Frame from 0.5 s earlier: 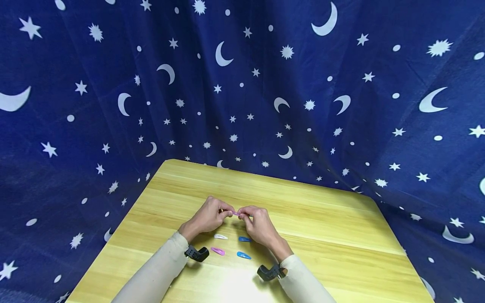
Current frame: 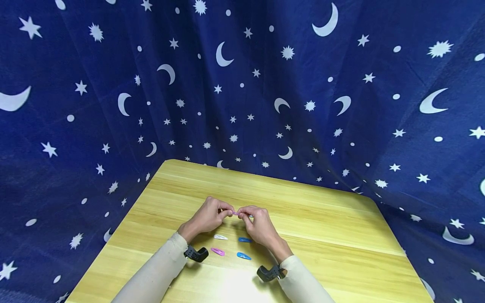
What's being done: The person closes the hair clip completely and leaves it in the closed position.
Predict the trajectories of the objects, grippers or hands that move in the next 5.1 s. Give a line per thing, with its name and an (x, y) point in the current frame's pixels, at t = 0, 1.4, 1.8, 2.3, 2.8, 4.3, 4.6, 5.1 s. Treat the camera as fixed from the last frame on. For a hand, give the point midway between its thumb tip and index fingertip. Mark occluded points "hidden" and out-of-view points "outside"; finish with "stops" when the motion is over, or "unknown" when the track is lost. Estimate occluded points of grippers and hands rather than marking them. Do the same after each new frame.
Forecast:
pink snap hair clip: (235, 213) (228, 214) (224, 217) (223, 222) stops
left hand: (238, 216) (229, 216) (226, 218) (224, 223) (225, 225) (224, 222) (228, 217) (235, 211)
right hand: (243, 217) (234, 217) (231, 220) (230, 225) (230, 227) (229, 226) (235, 220) (249, 213)

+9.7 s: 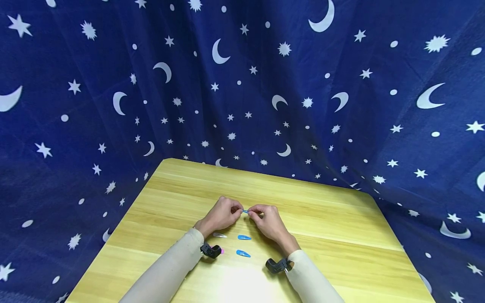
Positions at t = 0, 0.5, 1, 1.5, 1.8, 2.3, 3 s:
blue snap hair clip: (245, 211) (245, 212) (245, 213) (244, 215) (244, 214) (244, 221) (244, 224)
left hand: (247, 214) (248, 214) (248, 215) (248, 217) (247, 217) (247, 223) (247, 226)
right hand: (253, 215) (253, 215) (252, 216) (251, 218) (251, 219) (252, 224) (251, 226)

